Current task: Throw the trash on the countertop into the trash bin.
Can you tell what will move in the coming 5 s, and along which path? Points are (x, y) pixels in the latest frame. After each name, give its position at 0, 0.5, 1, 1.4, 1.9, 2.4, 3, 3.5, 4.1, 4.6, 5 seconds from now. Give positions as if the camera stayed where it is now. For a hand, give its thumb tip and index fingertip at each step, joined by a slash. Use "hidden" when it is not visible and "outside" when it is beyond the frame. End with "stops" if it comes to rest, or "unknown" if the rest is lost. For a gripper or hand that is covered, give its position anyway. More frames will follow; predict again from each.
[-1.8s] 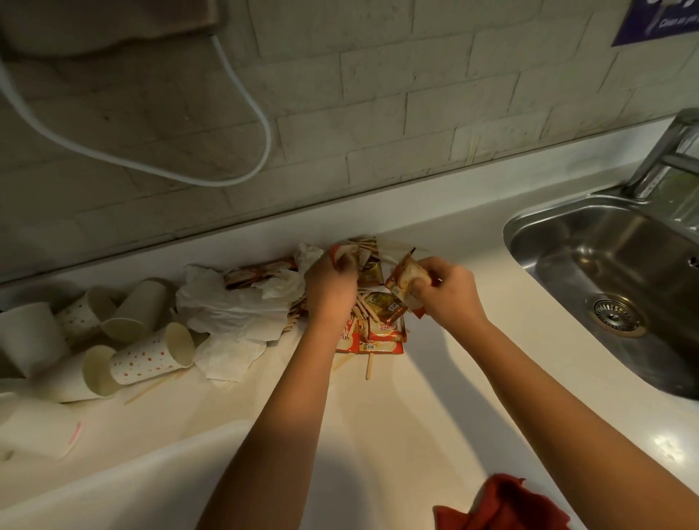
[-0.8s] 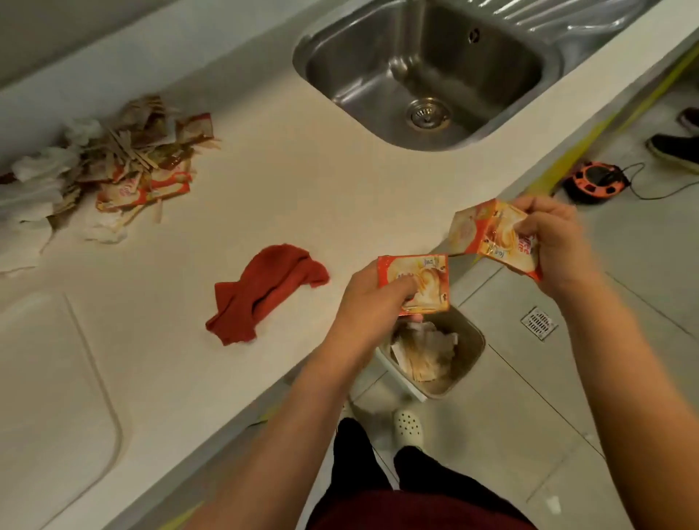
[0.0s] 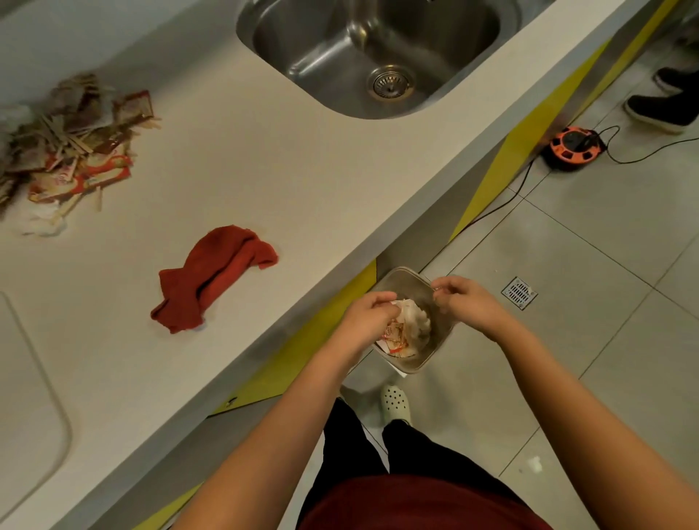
red and cream creamer sachet: hidden hidden hidden hidden hidden hidden outside (28, 135) (370, 280) hidden hidden
small red creamer sachet: (133, 108) (133, 108) (133, 108) (133, 108) (126, 108) (141, 111) (105, 78) (118, 97) (431, 229) hidden hidden
left hand: (399, 307)/(400, 294) (308, 212)/(316, 196) (22, 161)/(12, 143) (15, 187)/(16, 180) (22, 144)/outside (40, 146)/(20, 166) outside (17, 135)/(8, 122) (358, 281)/(355, 260) (394, 328)/(395, 317) (337, 232)/(340, 219)
right hand: (440, 298)/(428, 285) (352, 200)/(337, 187) (162, 149)/(150, 148) (108, 112)/(104, 116) (123, 118)/(125, 85) (135, 129)/(143, 91) (103, 62)/(101, 54) (127, 81)/(117, 64) (436, 225)/(428, 210) (440, 314)/(438, 299) (373, 192)/(361, 175)

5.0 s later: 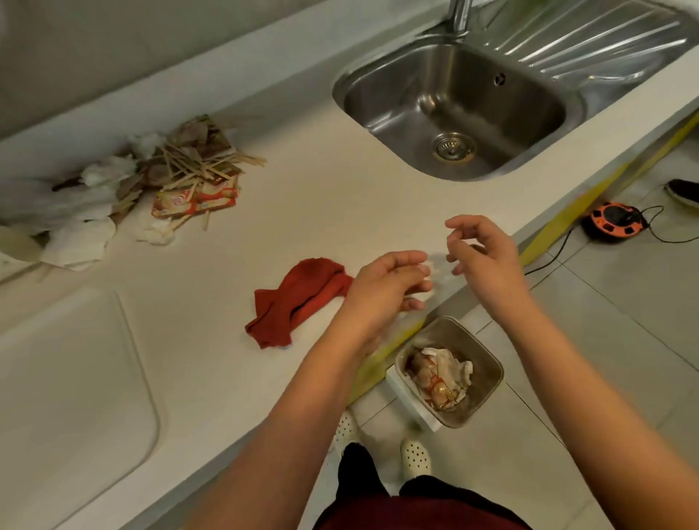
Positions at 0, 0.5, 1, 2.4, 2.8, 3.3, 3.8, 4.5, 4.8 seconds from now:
few wooden stir sticks: hidden hidden hidden hidden (119, 120) (147, 109) (345, 187) (422, 366) hidden
small red creamer sachet: hidden hidden hidden (186, 140) (178, 130) (200, 117) (395, 192) (489, 363) (450, 371)
left hand: (421, 270)/(429, 259) (167, 178)/(164, 166) (149, 140)/(142, 148) (137, 143)/(147, 153) (117, 143)/(119, 140) (164, 149)/(176, 136) (330, 231)/(351, 228) (411, 385)/(413, 393) (441, 367)/(442, 369)
right hand: (453, 238)/(445, 222) (277, 174)/(265, 171) (193, 131)/(186, 129) (189, 143)/(202, 128) (185, 126)/(186, 117) (222, 123)/(229, 102) (418, 190)/(411, 179) (491, 358)/(491, 352) (472, 365)/(480, 349)

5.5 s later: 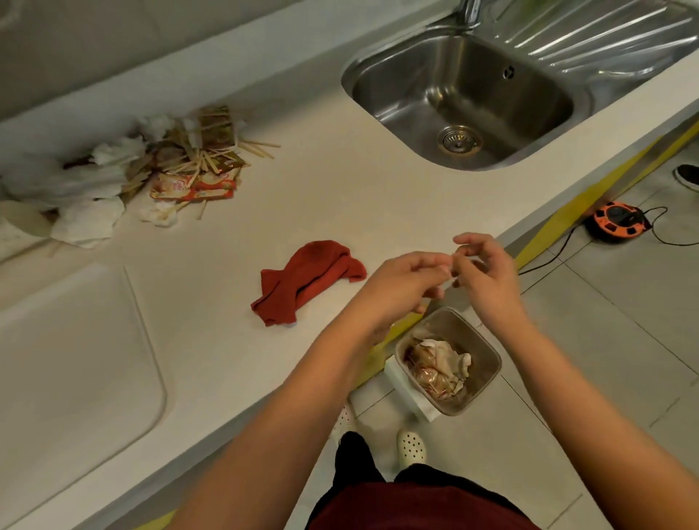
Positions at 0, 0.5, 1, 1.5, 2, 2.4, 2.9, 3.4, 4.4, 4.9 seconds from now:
wooden stir stick: hidden hidden hidden hidden hidden hidden hidden (132, 78) (453, 255) (443, 370)
pair of wooden stir sticks: hidden hidden hidden (188, 98) (195, 99) (195, 102) (192, 94) (175, 61) (473, 199) (485, 379)
left hand: (440, 265)/(451, 258) (224, 163)/(228, 151) (137, 165)/(140, 154) (177, 131)/(176, 142) (178, 141)/(177, 145) (179, 124)/(166, 119) (152, 115)/(155, 116) (135, 108)/(150, 106) (436, 309)/(452, 302) (432, 395)/(435, 392)
right hand: (448, 251)/(448, 236) (304, 184)/(293, 180) (234, 145)/(233, 140) (202, 115)/(206, 95) (204, 107)/(206, 96) (208, 108)/(210, 103) (209, 106)/(210, 97) (205, 82)/(196, 85) (480, 231)/(474, 228) (501, 396)/(494, 398)

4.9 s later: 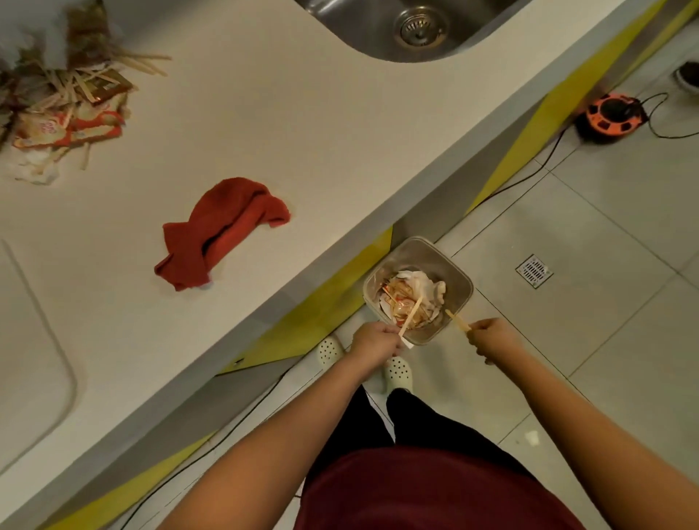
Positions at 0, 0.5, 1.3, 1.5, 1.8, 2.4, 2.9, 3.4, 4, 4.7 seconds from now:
red creamer sachet strip: (68, 127) (68, 127) (68, 127) (68, 127) (68, 127) (78, 132) outside (95, 73) (416, 275) hidden
small gold sachet: (106, 85) (106, 85) (106, 85) (106, 85) (106, 85) (99, 86) (67, 57) (209, 64) (467, 246) (409, 319)
left hand: (399, 344)/(403, 340) (413, 304)/(414, 299) (193, 144)/(192, 128) (95, 132)/(95, 116) (19, 133)/(19, 125) (30, 120)/(23, 116) outside (26, 37)/outside (397, 237)/(402, 225) (418, 274)/(421, 260)
right hand: (474, 336)/(468, 339) (447, 296)/(446, 287) (284, 114)/(268, 106) (212, 111)/(196, 108) (145, 106)/(141, 106) (95, 111)/(104, 107) (75, 40)/(82, 47) (243, 18)/(231, 40) (496, 227)/(482, 228) (450, 275)/(448, 260)

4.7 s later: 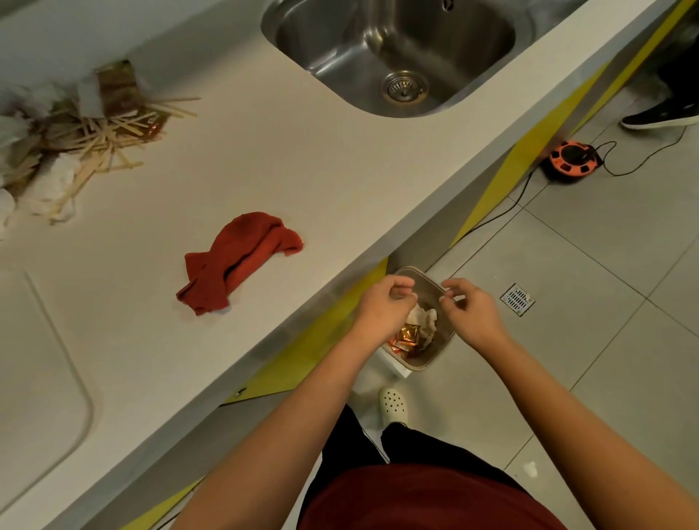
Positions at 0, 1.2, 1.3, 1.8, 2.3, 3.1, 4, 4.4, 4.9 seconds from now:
orange and red creamer sachet: hidden hidden hidden hidden (60, 142) outside (288, 173) (422, 300) hidden
gold double sachet: (118, 89) (118, 89) (118, 89) (117, 86) (124, 90) (108, 69) (379, 146) (473, 282) (412, 331)
left hand: (414, 293)/(415, 280) (49, 117)/(54, 109) (29, 119)/(49, 123) (54, 130)/(67, 119) (53, 148)/(53, 127) outside (269, 156)/(273, 126) (402, 293)/(415, 270) (413, 315)/(403, 291)
right hand: (442, 294)/(440, 281) (161, 102)/(161, 105) (144, 90)/(147, 96) (111, 96)/(129, 89) (110, 110)/(126, 75) (67, 37)/(69, 38) (380, 122)/(374, 134) (484, 278)/(479, 287) (449, 304)/(451, 289)

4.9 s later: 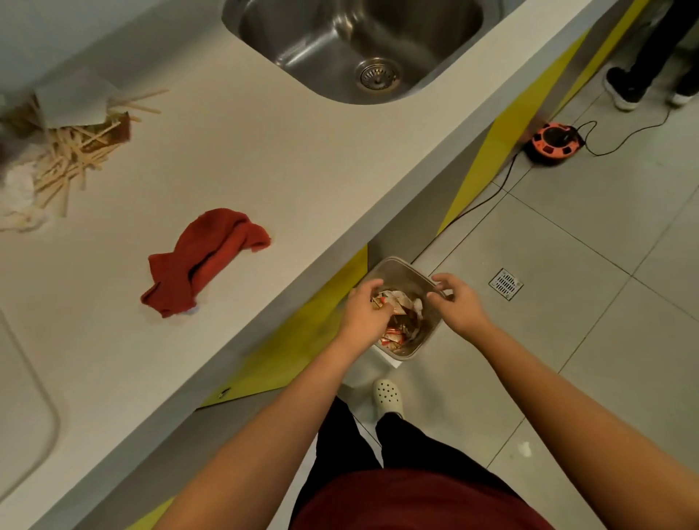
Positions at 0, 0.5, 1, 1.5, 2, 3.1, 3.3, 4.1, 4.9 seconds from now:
bunch of wooden stir sticks: hidden hidden hidden hidden (48, 165) (30, 161) (26, 155) (12, 152) (21, 136)
small bunch of wooden stir sticks: hidden hidden hidden hidden hidden (38, 126) (42, 129) (50, 128) (108, 90)
left hand: (393, 306)/(382, 283) (384, 244)/(390, 222) (139, 167)/(129, 141) (28, 175)/(30, 161) (55, 168)/(47, 158) (3, 174)/(14, 166) outside/(6, 170) outside/(16, 189) (40, 157)/(47, 143)
right hand: (428, 294)/(431, 279) (397, 223)/(392, 209) (248, 157)/(233, 156) (123, 138)/(121, 142) (46, 145)/(77, 123) (66, 141)/(66, 121) (70, 142)/(76, 135) (76, 133)/(91, 147) (142, 111)/(141, 131)

